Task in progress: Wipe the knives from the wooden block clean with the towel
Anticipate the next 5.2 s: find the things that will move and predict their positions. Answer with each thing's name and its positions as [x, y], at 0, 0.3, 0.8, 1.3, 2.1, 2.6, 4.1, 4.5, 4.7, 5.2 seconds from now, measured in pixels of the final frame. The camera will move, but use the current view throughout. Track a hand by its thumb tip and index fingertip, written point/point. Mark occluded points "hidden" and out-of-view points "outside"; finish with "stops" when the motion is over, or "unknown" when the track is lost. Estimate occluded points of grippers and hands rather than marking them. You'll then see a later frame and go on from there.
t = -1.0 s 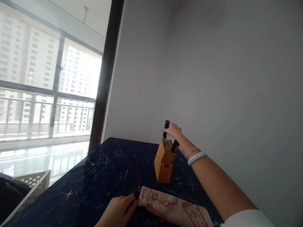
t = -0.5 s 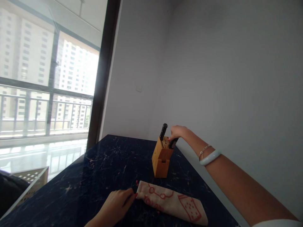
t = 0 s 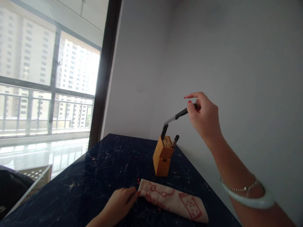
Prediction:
small black-handled knife: [177, 116] [144, 167] [127, 170] [136, 184] [137, 188] [137, 188] [139, 192] [140, 189] [140, 190] [139, 191]
white towel with red pattern: [173, 201] [173, 201] [175, 200] [182, 202] [175, 209] [176, 209] [179, 213] [178, 215] stops
left hand: [138, 192]/[136, 202] [143, 195]/[148, 191] [134, 179]/[135, 179] [132, 186]/[129, 196] [135, 196]/[133, 202] [134, 195]/[133, 202] stops
right hand: [191, 104]/[185, 99] [164, 166]/[158, 162] [142, 193]/[140, 181] [157, 181]/[157, 180] [144, 195]/[141, 195] [145, 192]/[140, 190] [148, 191]/[145, 187] [145, 194]/[143, 194] stops

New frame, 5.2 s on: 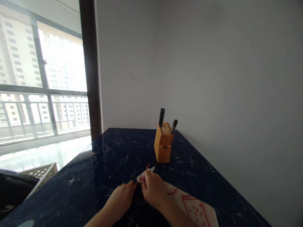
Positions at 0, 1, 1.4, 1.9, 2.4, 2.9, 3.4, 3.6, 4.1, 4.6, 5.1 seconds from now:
small black-handled knife: [139, 180] [136, 180] [135, 181] [139, 181] [139, 181] [136, 182] [141, 180] [138, 173] [138, 179] [139, 182] [136, 181]
white towel with red pattern: [180, 200] [180, 198] [180, 199] [187, 199] [188, 197] [180, 198] [193, 198] [192, 195] [188, 194] [183, 194] [178, 194]
left hand: [134, 184]/[134, 193] [134, 184]/[134, 192] [134, 185]/[134, 191] [134, 184]/[135, 191] [134, 184]/[134, 191] [134, 184]/[134, 190] [135, 183]/[135, 191] [134, 181]/[133, 183] [135, 188]/[132, 188] [135, 186]/[133, 190] [134, 187]/[134, 187]
right hand: [146, 184]/[143, 181] [146, 180]/[142, 180] [146, 182]/[141, 180] [154, 173]/[150, 172] [154, 174]/[150, 173] [146, 182]/[141, 180] [162, 167]/[158, 166] [164, 163]/[160, 159] [159, 163]/[156, 161] [152, 171]/[148, 171] [144, 177]/[140, 177]

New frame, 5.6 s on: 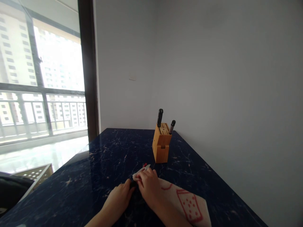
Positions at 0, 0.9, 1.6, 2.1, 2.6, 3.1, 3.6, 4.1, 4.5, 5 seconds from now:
small black-handled knife: [134, 182] [134, 182] [138, 182] [136, 182] [135, 178] [133, 182] [133, 182] [134, 172] [122, 164] [130, 171]
white towel with red pattern: [175, 196] [175, 195] [187, 196] [180, 195] [184, 195] [175, 196] [175, 197] [188, 194] [182, 192] [181, 192]
left hand: [132, 186]/[132, 186] [132, 187]/[132, 188] [133, 187]/[132, 188] [132, 186]/[132, 188] [131, 184]/[131, 188] [132, 186]/[132, 187] [132, 185]/[132, 188] [134, 176]/[132, 183] [124, 166]/[130, 170] [136, 175]/[140, 167]
right hand: [141, 179]/[137, 180] [141, 178]/[138, 179] [157, 167]/[154, 166] [147, 173]/[143, 174] [154, 167]/[152, 167] [139, 179]/[138, 180] [140, 178]/[138, 179] [160, 164]/[156, 165] [142, 174]/[143, 170] [138, 184]/[135, 176]

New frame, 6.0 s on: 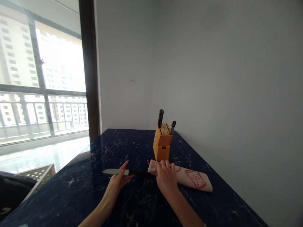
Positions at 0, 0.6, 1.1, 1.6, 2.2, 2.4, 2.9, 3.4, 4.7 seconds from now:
small black-handled knife: [128, 172] [131, 176] [131, 175] [134, 174] [135, 174] [133, 173] [134, 170] [133, 174] [134, 176]
white towel with red pattern: [181, 176] [168, 177] [168, 177] [175, 179] [182, 180] [185, 179] [185, 179] [185, 180] [170, 179]
left hand: [125, 166]/[127, 161] [137, 172]/[138, 166] [136, 172]/[138, 166] [136, 172]/[138, 166] [134, 170]/[135, 166] [130, 169]/[133, 165] [129, 166]/[135, 168] [133, 170]/[132, 174] [135, 172]/[134, 176]
right hand: [160, 170]/[157, 166] [143, 175]/[140, 174] [145, 174]/[142, 173] [152, 170]/[147, 170] [159, 172]/[154, 171] [158, 170]/[153, 163] [143, 175]/[146, 177] [157, 170]/[154, 167] [146, 181]/[144, 178]

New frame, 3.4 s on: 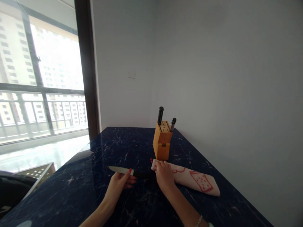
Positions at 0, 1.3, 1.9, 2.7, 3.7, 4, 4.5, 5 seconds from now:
small black-handled knife: [133, 172] [134, 175] [128, 172] [159, 146] [169, 117] [165, 122] stops
long knife with steel-banded handle: [173, 125] [173, 125] [173, 125] [173, 125] [173, 125] [173, 125] [172, 123] [172, 102]
white towel with red pattern: [185, 177] [171, 177] [176, 176] [151, 182] [150, 187] stops
left hand: [133, 168]/[132, 172] [135, 171]/[134, 174] [126, 167]/[125, 170] [126, 164]/[131, 173] [128, 165]/[132, 175] [128, 164]/[132, 174] [129, 165]/[132, 174] [131, 167]/[133, 176]
right hand: [157, 168]/[154, 165] [147, 179]/[144, 177] [153, 178]/[150, 176] [171, 143]/[169, 143] [167, 106]/[171, 110] [161, 113]/[166, 117] [169, 119]/[172, 125] [172, 108]/[174, 106]

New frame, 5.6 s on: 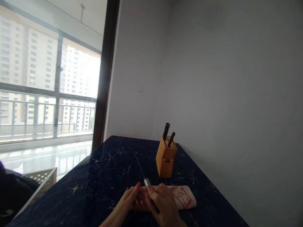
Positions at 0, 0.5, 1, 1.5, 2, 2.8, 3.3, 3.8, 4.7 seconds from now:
long knife with steel-banded handle: [145, 180] [124, 174] [136, 179] [136, 192] [140, 194] [140, 198] stops
white towel with red pattern: [169, 196] [165, 195] [179, 195] [185, 193] [173, 194] [175, 198] stops
left hand: [139, 183]/[146, 195] [132, 175]/[132, 179] [136, 183]/[133, 188] [133, 193]/[132, 196] [138, 203]/[135, 204] [137, 205]/[139, 195] [135, 206]/[137, 200] [135, 208]/[138, 202] [137, 206]/[139, 200]
right hand: [149, 195]/[146, 191] [146, 202]/[143, 187] [157, 201]/[153, 197] [166, 180]/[165, 181] [148, 199]/[143, 194] [146, 199]/[143, 196] [145, 202]/[143, 204] stops

